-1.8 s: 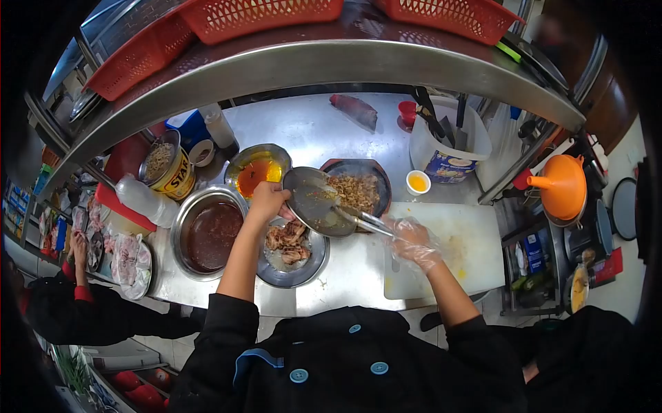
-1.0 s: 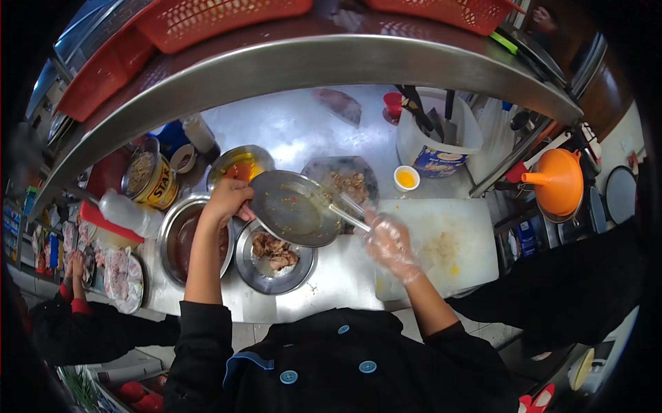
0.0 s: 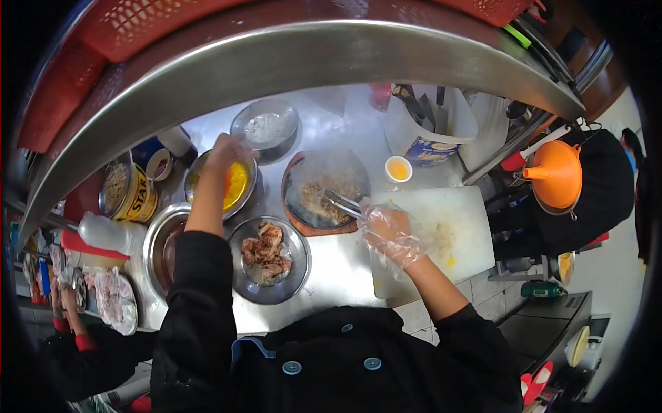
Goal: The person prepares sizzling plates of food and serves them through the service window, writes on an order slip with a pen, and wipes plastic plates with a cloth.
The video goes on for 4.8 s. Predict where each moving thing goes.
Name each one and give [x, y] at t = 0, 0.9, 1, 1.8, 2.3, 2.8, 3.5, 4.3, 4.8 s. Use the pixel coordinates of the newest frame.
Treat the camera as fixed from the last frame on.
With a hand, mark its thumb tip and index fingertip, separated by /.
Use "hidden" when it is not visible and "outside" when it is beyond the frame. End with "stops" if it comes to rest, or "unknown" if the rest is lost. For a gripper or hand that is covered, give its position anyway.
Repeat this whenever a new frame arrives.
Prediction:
metal tongs: [345, 204] [332, 195] [343, 195] [367, 202] [365, 187] [336, 177] [343, 196] [378, 198] [377, 182]
left hand: [247, 132]/[250, 137] [194, 331]/[192, 308] [189, 338]/[187, 315] [198, 341]/[195, 320] [193, 334]/[190, 312] [188, 339]/[184, 319] [190, 337]/[185, 314] [184, 344]/[179, 319] [184, 349]/[176, 326]
right hand: [370, 220]/[372, 208] [350, 198]/[352, 193] [364, 200]/[368, 192] [392, 208]/[393, 199] [389, 189]/[387, 180] [361, 185]/[363, 177] [373, 205]/[372, 199] [405, 208]/[403, 198] [399, 186]/[398, 180]

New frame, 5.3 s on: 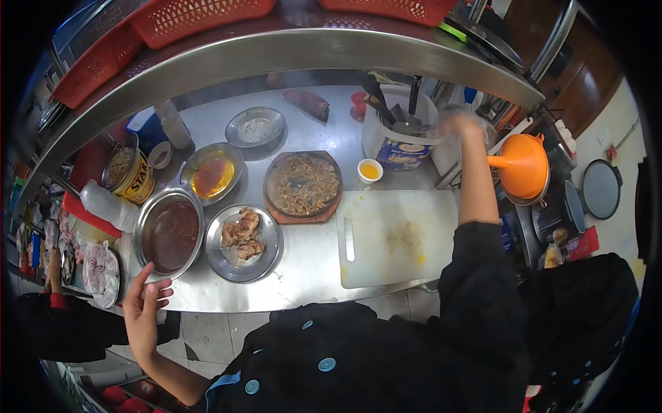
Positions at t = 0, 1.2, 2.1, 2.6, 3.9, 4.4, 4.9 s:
sizzling plate on wooden base: [303, 186] [303, 186] [303, 186] [303, 186] [333, 204] [356, 262] outside
small white cup: [369, 170] [331, 169] [331, 156] [386, 173] [390, 177] stops
left hand: [151, 280]/[150, 263] [158, 286]/[155, 267] [165, 289]/[164, 271] [310, 240]/[306, 231] [256, 270]/[245, 253] [291, 324]/[300, 303] outside/[371, 410]
right hand: [435, 128]/[441, 115] [333, 171]/[338, 161] [321, 167]/[333, 160] [374, 178]/[387, 172] [367, 225]/[368, 218] [373, 317]/[376, 307] outside

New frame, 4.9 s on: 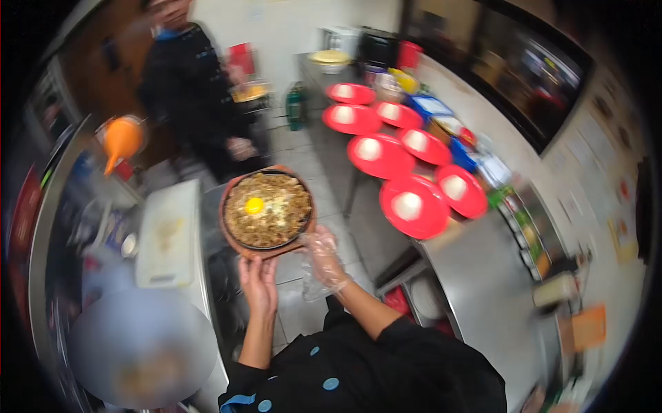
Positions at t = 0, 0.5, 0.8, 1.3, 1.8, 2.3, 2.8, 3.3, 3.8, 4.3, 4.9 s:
sizzling plate on wooden base: [268, 211] [461, 177] [510, 185] [534, 205] [537, 202] [537, 200] [533, 198] [535, 199] [534, 191] [514, 150] [488, 99]
black-framed sliding window pane: [530, 72] [530, 72] [530, 72] [530, 72] [530, 72] [530, 72] [530, 72] [530, 72] [530, 72] [530, 72] [515, 76]
left hand: [257, 256]/[252, 246] [424, 191]/[422, 183] [480, 187]/[478, 183] [508, 202]/[509, 199] [513, 201]/[514, 198] [513, 199]/[513, 196] [507, 196]/[507, 193] [509, 196]/[509, 193] [507, 190]/[508, 187] [487, 150]/[489, 148] [458, 99]/[460, 98]
right hand: [304, 233]/[305, 226] [527, 231]/[530, 228] [542, 263]/[542, 264] [550, 208]/[550, 209] [549, 194]/[548, 191] [550, 189]/[549, 187] [531, 249]/[531, 248] [544, 235]/[544, 236] [539, 189]/[537, 183] [517, 138]/[517, 141] [538, 113]/[538, 117]

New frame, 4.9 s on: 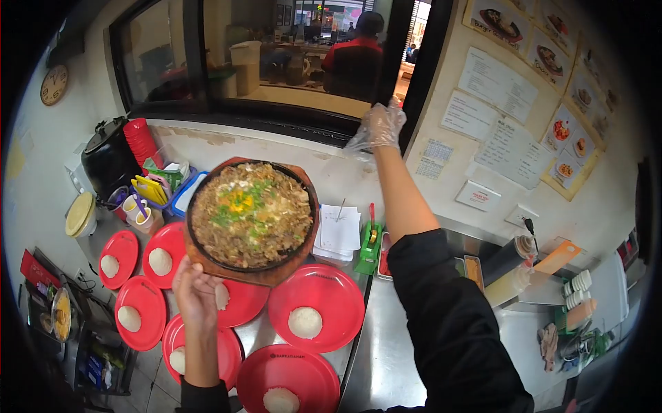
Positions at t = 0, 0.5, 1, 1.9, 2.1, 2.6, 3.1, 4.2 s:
sizzling plate on wooden base: [252, 219] [355, 120] [364, 105] [380, 110] [380, 110] hidden hidden hidden
black-framed sliding window pane: [292, 57] [241, 46] [241, 46] [265, 32] [297, 36] [406, 74] [406, 74] hidden
left hand: [200, 264]/[202, 246] [306, 134]/[309, 131] [345, 107]/[339, 109] [306, 71]/[293, 86] [348, 86]/[340, 101] [439, 311]/[439, 290] outside unknown
right hand: [366, 96]/[368, 100] [515, 259]/[510, 247] [521, 402]/[525, 399] [513, 404]/[516, 401] [515, 401]/[519, 397] [510, 344]/[513, 337] outside outside

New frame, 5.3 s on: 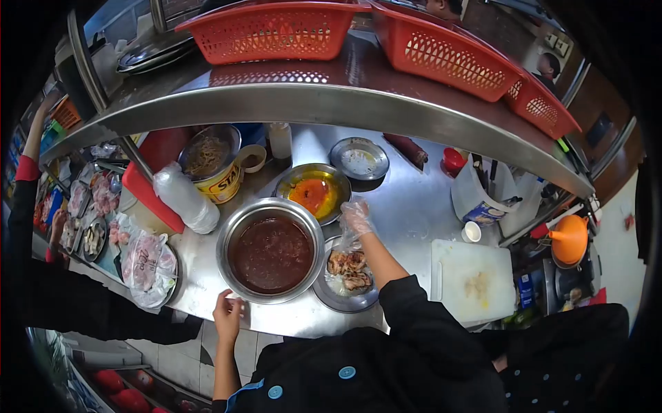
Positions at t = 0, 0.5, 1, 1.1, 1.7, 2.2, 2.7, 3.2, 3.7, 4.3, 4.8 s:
steel bowl of orange oil: [312, 194] [355, 167] [364, 170] [375, 171] [534, 308] [555, 294] [546, 285] [547, 282] [551, 284] [553, 287] [535, 299]
left hand: [241, 300]/[239, 292] [228, 294]/[220, 287] [193, 293]/[186, 287] [194, 283]/[187, 274] [386, 285]/[382, 267] [466, 298]/[467, 284] [467, 296]/[468, 282] [468, 297]/[470, 284] [470, 298]/[471, 285] [469, 296]/[471, 284] [461, 293]/[465, 281]
right hand: [343, 210]/[344, 212] [374, 186]/[379, 183] [376, 186]/[384, 182] [386, 194]/[394, 193] [539, 334]/[539, 334] [558, 301]/[561, 299] [549, 289]/[552, 285] [550, 287]/[553, 284] [554, 288]/[557, 285] [558, 293]/[559, 291] [526, 323]/[525, 327]

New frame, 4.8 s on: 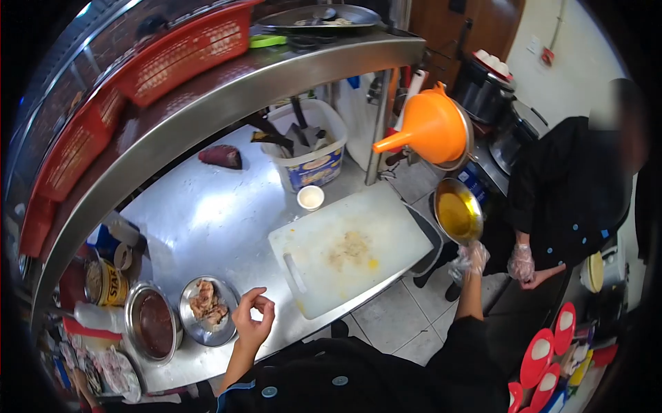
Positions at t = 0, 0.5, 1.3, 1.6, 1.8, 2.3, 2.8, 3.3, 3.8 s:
steel bowl of orange oil: [457, 212] [277, 249] [171, 243] stops
cleaver with dark handle: hidden hidden hidden hidden hidden [300, 130] [291, 186] [332, 277] [384, 253]
left hand: [269, 299]/[260, 287] [225, 332]/[217, 322] [200, 341]/[192, 333] [236, 335]/[228, 326] [234, 334]/[227, 326] [251, 322]/[246, 314] [298, 286]/[290, 286] [302, 282]/[295, 292] [303, 283]/[295, 292]
right hand: [467, 242]/[468, 246] [330, 260]/[338, 248] [255, 136]/[256, 124] [289, 119]/[290, 108] [281, 116]/[283, 106] [273, 115]/[279, 103] [326, 228]/[329, 205] [362, 309]/[360, 290] [391, 300]/[390, 280]

